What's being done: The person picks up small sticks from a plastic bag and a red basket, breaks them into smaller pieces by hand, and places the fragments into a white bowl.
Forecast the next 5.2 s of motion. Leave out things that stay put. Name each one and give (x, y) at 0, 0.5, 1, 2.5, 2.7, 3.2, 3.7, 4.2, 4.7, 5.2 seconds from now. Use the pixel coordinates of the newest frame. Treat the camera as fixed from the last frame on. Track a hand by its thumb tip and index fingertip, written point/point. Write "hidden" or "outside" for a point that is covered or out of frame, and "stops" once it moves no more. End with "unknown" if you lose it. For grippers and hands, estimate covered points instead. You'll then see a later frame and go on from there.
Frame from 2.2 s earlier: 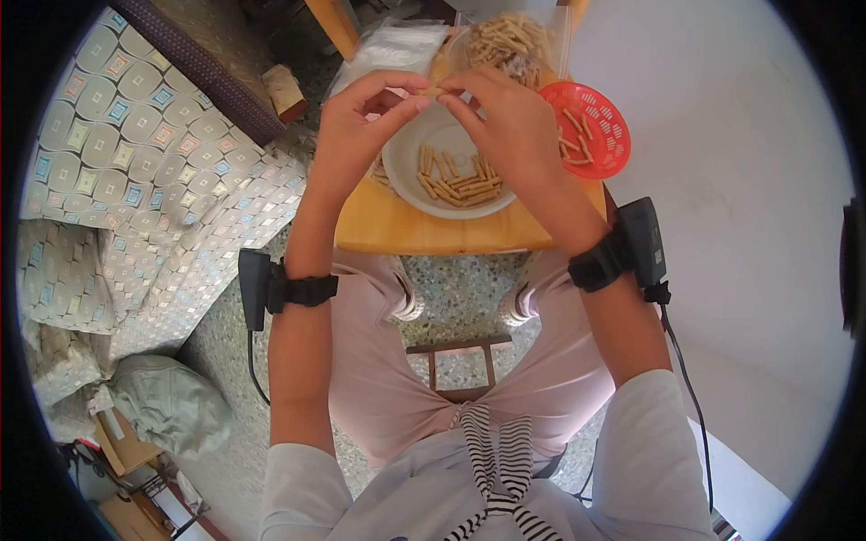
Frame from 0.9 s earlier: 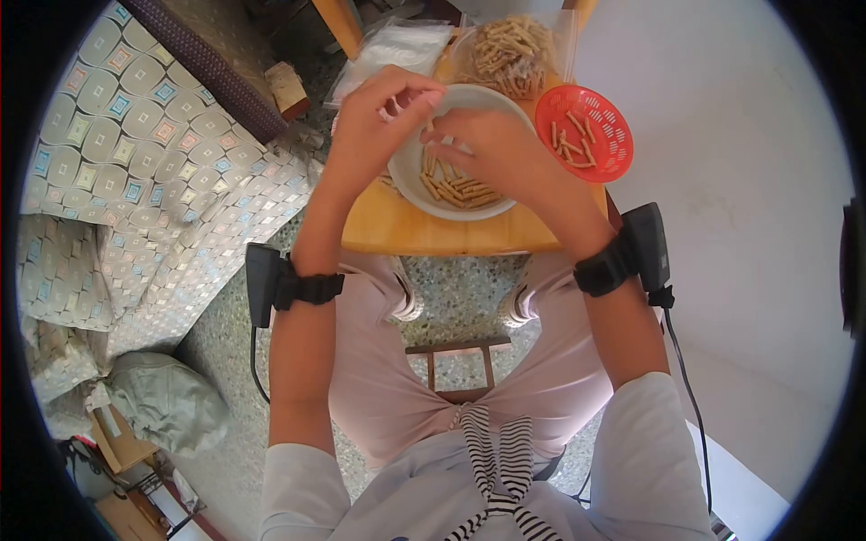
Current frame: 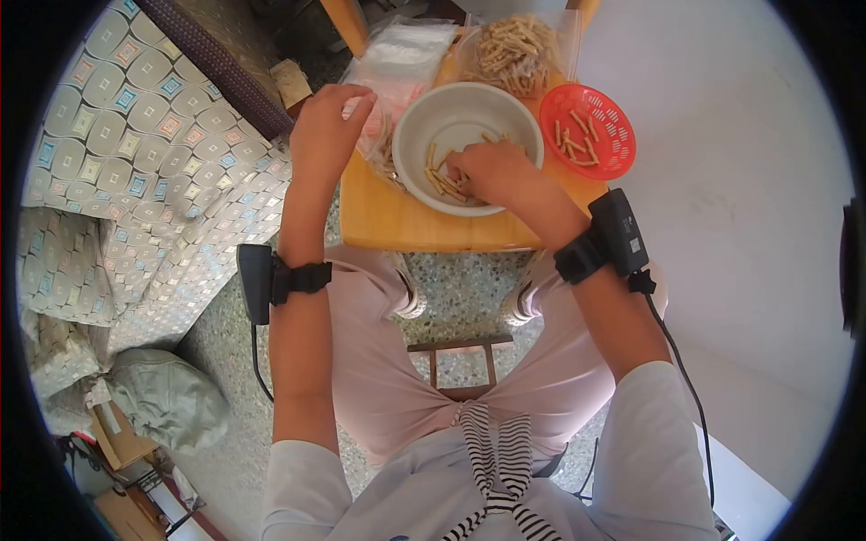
small tan stick: hidden (436, 134) (452, 110) (424, 98) (388, 105) (378, 122) hidden hidden hidden hidden
left hand: (373, 102)/(368, 97) (425, 133)/(430, 105) (440, 127)/(439, 114) (418, 113)/(414, 104) (384, 96)/(375, 90) (369, 95)/(361, 93) (420, 120)/(421, 94) (418, 104)/(420, 87) (439, 114)/(440, 101) (434, 109)/(436, 99)
right hand: (467, 187)/(458, 175) (452, 135)/(449, 135) (461, 112)/(463, 100) (444, 126)/(445, 116) (444, 167)/(443, 149) (450, 163)/(449, 153) (446, 112)/(444, 94) (453, 98)/(454, 88) (443, 114)/(443, 99) (440, 110)/(443, 97)

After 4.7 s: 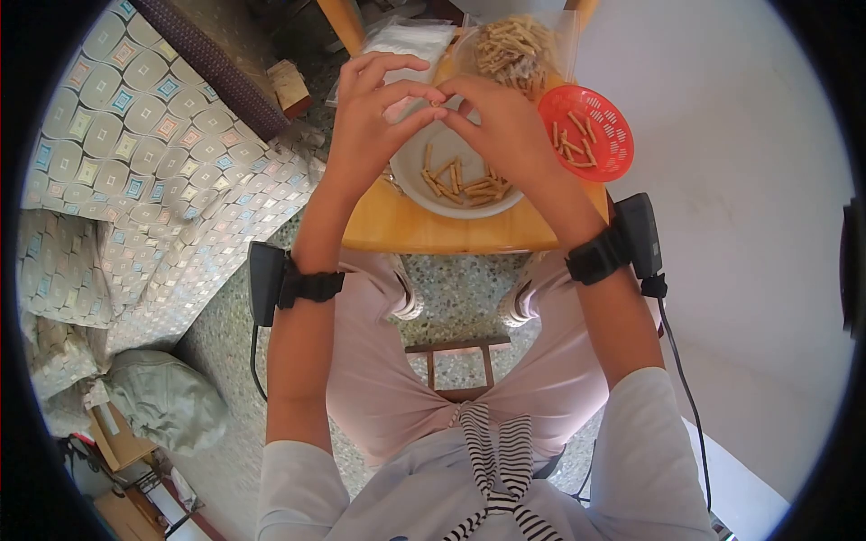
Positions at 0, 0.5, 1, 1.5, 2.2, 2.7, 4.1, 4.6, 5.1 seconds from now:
small tan stick: (440, 105) (442, 100) (439, 86) (425, 94) hidden hidden hidden hidden hidden
small tan stick: hidden hidden hidden hidden hidden (449, 147) (424, 97) (434, 94) (433, 90)
left hand: (436, 116)/(437, 102) (431, 111)/(432, 101) (420, 94)/(425, 77) (430, 103)/(428, 83) (358, 98)/(354, 85) (361, 116)/(356, 112) (432, 107)/(432, 88) (429, 104)/(427, 93) (423, 107)/(420, 97)
right hand: (440, 116)/(440, 100) (437, 112)/(440, 98) (448, 99)/(453, 87) (436, 105)/(434, 91) (445, 177)/(431, 157) (451, 156)/(458, 151) (433, 108)/(436, 97) (432, 110)/(441, 105) (442, 98)/(441, 84)

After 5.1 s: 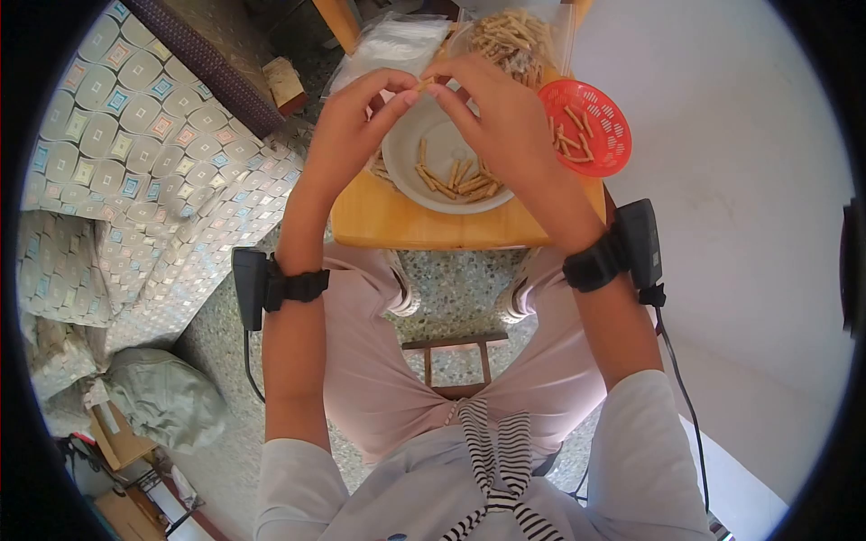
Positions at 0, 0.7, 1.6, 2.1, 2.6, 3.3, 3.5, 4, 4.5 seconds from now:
small tan stick: hidden hidden (429, 114) (427, 94) (420, 96) (422, 94) (422, 85) (360, 79) hidden
left hand: (415, 102)/(412, 92) (352, 119)/(344, 114) (415, 122)/(417, 95) (411, 100)/(415, 81) (411, 108)/(411, 90) (414, 105)/(412, 93) (399, 97)/(396, 83) (348, 94)/(339, 87) (357, 124)/(352, 119)
right hand: (433, 92)/(433, 78) (423, 184)/(420, 164) (427, 142)/(430, 126) (424, 111)/(429, 97) (421, 102)/(421, 90) (418, 113)/(422, 101) (428, 98)/(434, 88) (427, 127)/(429, 111) (434, 165)/(425, 148)

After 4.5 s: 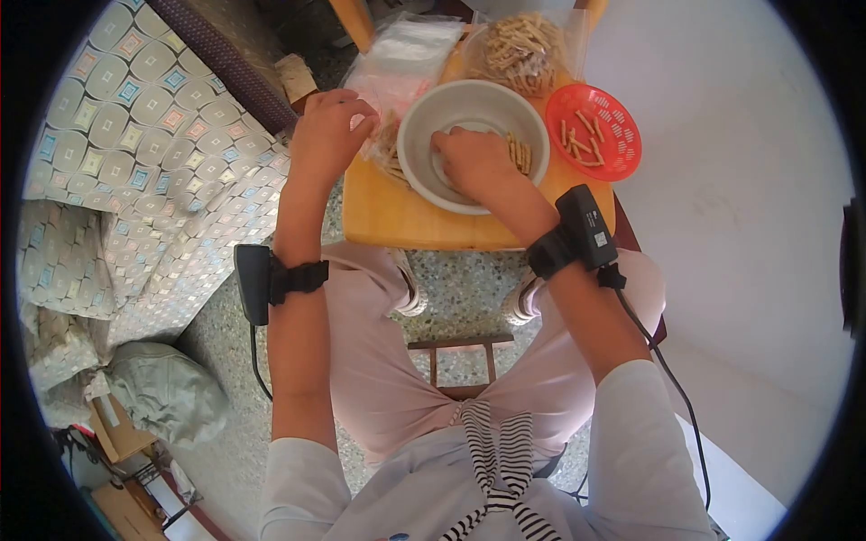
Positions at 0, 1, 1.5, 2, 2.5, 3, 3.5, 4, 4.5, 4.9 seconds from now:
small tan stick: hidden (449, 108) (444, 108) (447, 93) (442, 94) (446, 97) (452, 82) (448, 90) (410, 81) (390, 114)
left hand: (372, 123)/(366, 117) (389, 89)/(375, 56) (437, 124)/(440, 107) (437, 110)/(438, 94) (437, 113)/(443, 100) (440, 110)/(444, 88) (435, 95)/(439, 75) (445, 102)/(441, 88) (405, 84)/(402, 79) (375, 104)/(382, 89)
right hand: (446, 166)/(438, 149) (451, 120)/(454, 105) (446, 112)/(446, 88) (450, 108)/(444, 76) (448, 105)/(444, 89) (449, 100)/(456, 91) (469, 94)/(467, 81) (460, 98)/(462, 88) (455, 126)/(455, 101) (489, 173)/(478, 150)

